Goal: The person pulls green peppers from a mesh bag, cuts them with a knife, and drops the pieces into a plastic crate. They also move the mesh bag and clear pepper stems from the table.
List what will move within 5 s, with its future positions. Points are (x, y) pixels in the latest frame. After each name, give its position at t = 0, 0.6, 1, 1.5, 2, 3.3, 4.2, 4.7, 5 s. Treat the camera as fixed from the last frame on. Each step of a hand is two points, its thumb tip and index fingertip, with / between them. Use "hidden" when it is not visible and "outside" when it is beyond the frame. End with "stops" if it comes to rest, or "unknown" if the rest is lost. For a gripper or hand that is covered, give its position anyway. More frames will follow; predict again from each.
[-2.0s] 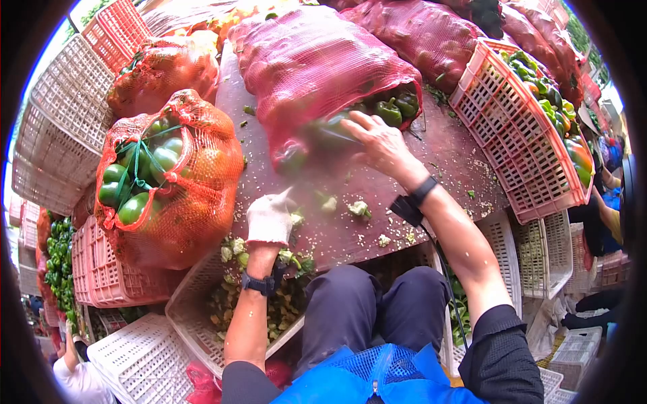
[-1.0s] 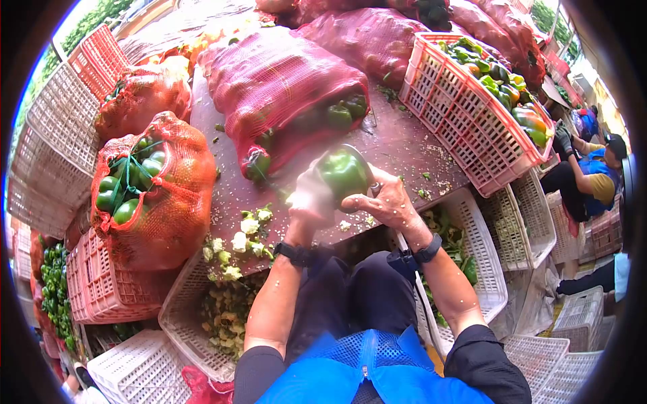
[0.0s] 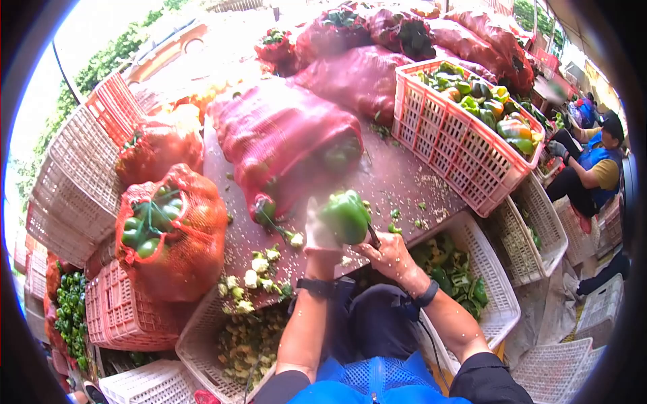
curved knife: (372, 234) (383, 210) (421, 214) (462, 218) (495, 222) (484, 198) (363, 155) (373, 187) (393, 196)
large green bell pepper: (345, 217) (358, 229) (374, 227) (374, 233) (382, 222) (456, 262) hidden hidden hidden
green bell pepper: hidden hidden hidden hidden hidden hidden (329, 160) (358, 211) (364, 217)
left hand: (315, 201)/(335, 194) (329, 200)/(344, 203) (367, 227)/(363, 210) (378, 229)/(378, 217) (396, 222)/(387, 211) (445, 227)/(445, 206) (278, 251)/(280, 239) (343, 206)/(347, 194) (363, 210)/(365, 197)
right hand: (357, 248)/(362, 245) (365, 236)/(365, 205) (369, 239)/(370, 211) (385, 233)/(383, 221) (478, 234)/(472, 220) (468, 221)/(473, 199) (332, 173)/(338, 150) (368, 221)/(361, 197) (380, 235)/(377, 203)

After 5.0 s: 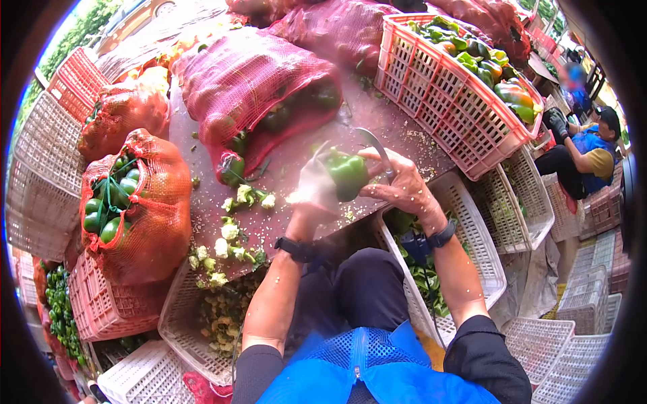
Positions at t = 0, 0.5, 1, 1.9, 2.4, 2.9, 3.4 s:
curved knife: (380, 151) (380, 188) (393, 162) (438, 165) (485, 190) (458, 174) (459, 192)
green bell pepper: (345, 176) (356, 167) (365, 177) (386, 182) (448, 207) (430, 195) (406, 189)
left hand: (343, 168)/(345, 152) (340, 151)/(341, 142) (341, 148)/(353, 152) (355, 158)/(370, 158) (418, 192)/(419, 184) (418, 181)/(418, 173) (395, 159)/(409, 159)
right hand: (364, 197)/(360, 159) (381, 200)/(380, 198) (371, 190)/(375, 161) (406, 182)/(403, 175) (459, 202)/(455, 192) (427, 190)/(424, 185) (434, 212)/(444, 190)

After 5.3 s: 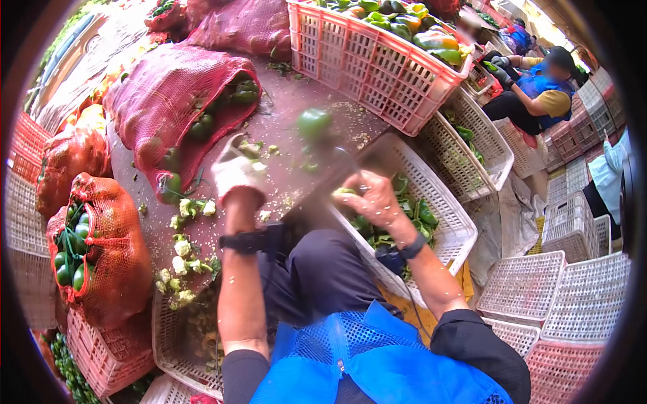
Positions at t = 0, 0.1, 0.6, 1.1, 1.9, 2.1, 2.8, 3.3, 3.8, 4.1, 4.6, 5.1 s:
curved knife: (351, 165) (365, 168) (313, 102) (343, 134) (329, 162) (320, 180) hidden hidden hidden (422, 156) (369, 150) (367, 159)
round green bell pepper: (314, 124) (314, 124) (311, 119) (314, 150) (298, 164) (291, 159) (330, 166) (360, 181) (372, 180) (336, 171) (358, 174) (364, 196)
left hand: (248, 154)/(251, 146) (202, 173)/(203, 167) (180, 184)/(181, 181) (282, 138)/(295, 134) (291, 159)/(286, 135) (282, 146)/(278, 129) (310, 171)/(309, 138) (345, 172)/(346, 158) (346, 153)/(351, 153) (327, 146)/(336, 145) (345, 155)/(345, 157) (339, 158)/(352, 165)
right hand: (341, 198)/(346, 187) (359, 195)/(365, 180) (302, 132)/(318, 108) (311, 178)/(326, 129) (330, 174)/(337, 189) (323, 193)/(328, 198) (322, 189)/(327, 149) (363, 205)/(358, 163) (404, 178)/(385, 158) (406, 178)/(409, 153) (361, 180)/(363, 158) (364, 188)/(358, 166)

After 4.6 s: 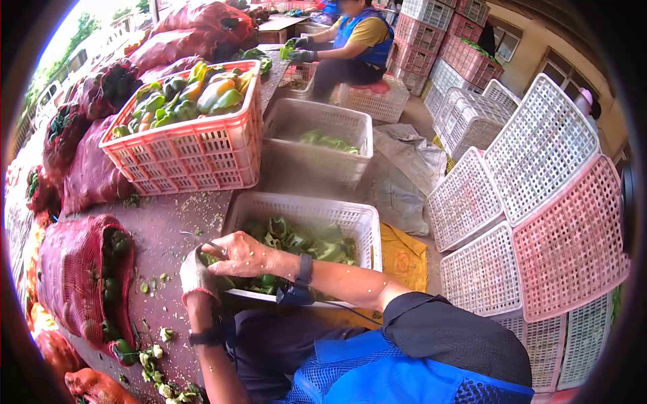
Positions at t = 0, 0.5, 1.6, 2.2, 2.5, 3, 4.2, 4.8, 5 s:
curved knife: (205, 242) (206, 253) (141, 338) hidden hidden hidden hidden (163, 271) hidden
round green bell pepper: (213, 265) (225, 280) hidden hidden hidden hidden hidden hidden hidden
small green bell pepper: (124, 351) (124, 351) (124, 351) (122, 354) (122, 338) (142, 314) (160, 300) (167, 298) (169, 296)
left hand: (203, 252)/(207, 251) (196, 260)/(210, 258) (150, 351)/(150, 351) (140, 371)/(130, 364) (135, 366)/(128, 359) (136, 323)/(127, 313) (146, 290)/(151, 281) (168, 290)/(157, 283) (152, 298)/(151, 285)
right hand: (214, 271)/(208, 250) (218, 276)/(205, 262) (158, 350)/(146, 345) (128, 358)/(112, 347) (131, 346)/(116, 329) (127, 303)/(142, 314) (159, 312)/(146, 281) (169, 308)/(164, 286) (177, 289)/(170, 281)

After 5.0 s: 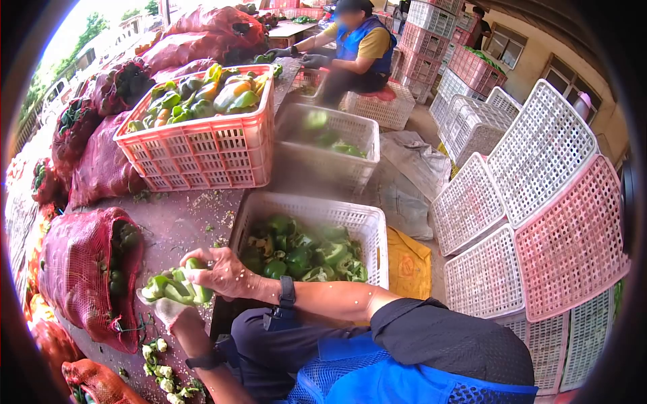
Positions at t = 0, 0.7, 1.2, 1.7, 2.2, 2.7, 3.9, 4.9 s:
curved knife: hidden hidden hidden (245, 172) (147, 261) hidden hidden hidden
small green bell pepper: (180, 286) (214, 266) (212, 259) (238, 244) hidden hidden hidden hidden
dark green bell pepper: hidden hidden hidden hidden hidden (110, 290) (159, 293) (183, 288)
left hand: (161, 288)/(161, 276) (198, 264)/(212, 255) (224, 265)/(207, 248) (238, 250)/(223, 239) (152, 326)/(147, 317) (133, 358)/(132, 355) (168, 295)/(150, 282) (183, 287)/(177, 278)
right hand: (191, 276)/(184, 269) (230, 269)/(221, 242) (218, 263)/(210, 253) (236, 210)/(234, 196) (158, 285)/(152, 273) (116, 301)/(111, 270) (170, 294)/(186, 299) (193, 304)/(162, 273)

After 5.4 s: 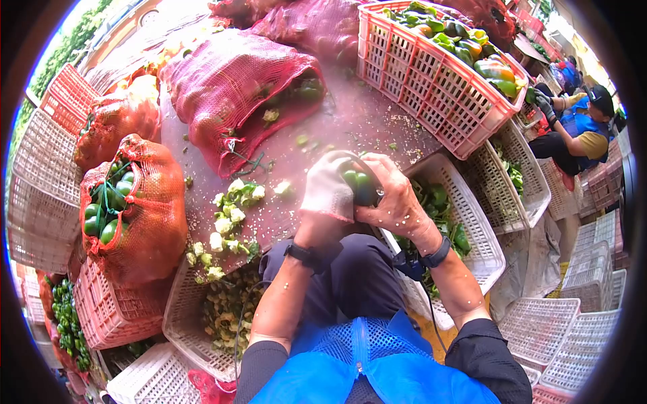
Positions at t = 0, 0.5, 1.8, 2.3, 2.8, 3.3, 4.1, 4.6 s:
curved knife: hidden (468, 168) (460, 159) (341, 138) (315, 107) (306, 83) (353, 99) (363, 104)
dark green bell pepper: (359, 187) (350, 167) (423, 234) hidden hidden hidden hidden hidden
green bell pepper with stem: hidden hidden hidden hidden hidden (307, 92) (343, 114) (350, 121)
large green bell pepper: hidden hidden hidden hidden hidden hidden (271, 120) (284, 135)
dark green bell pepper: hidden hidden hidden hidden hidden hidden (292, 99) (308, 95)
left hand: (357, 179)/(361, 167) (321, 135)/(343, 138) (433, 182)/(434, 168) (268, 152)/(266, 148) (230, 101)/(221, 105) (241, 97)/(238, 93) (261, 102)/(259, 110) (256, 122)/(257, 122)
right hand: (358, 206)/(356, 164) (429, 195)/(438, 165) (444, 181)/(446, 166) (340, 161)/(341, 149) (318, 124)/(316, 111) (306, 100)/(313, 74) (341, 119)/(354, 111) (348, 123)/(364, 116)

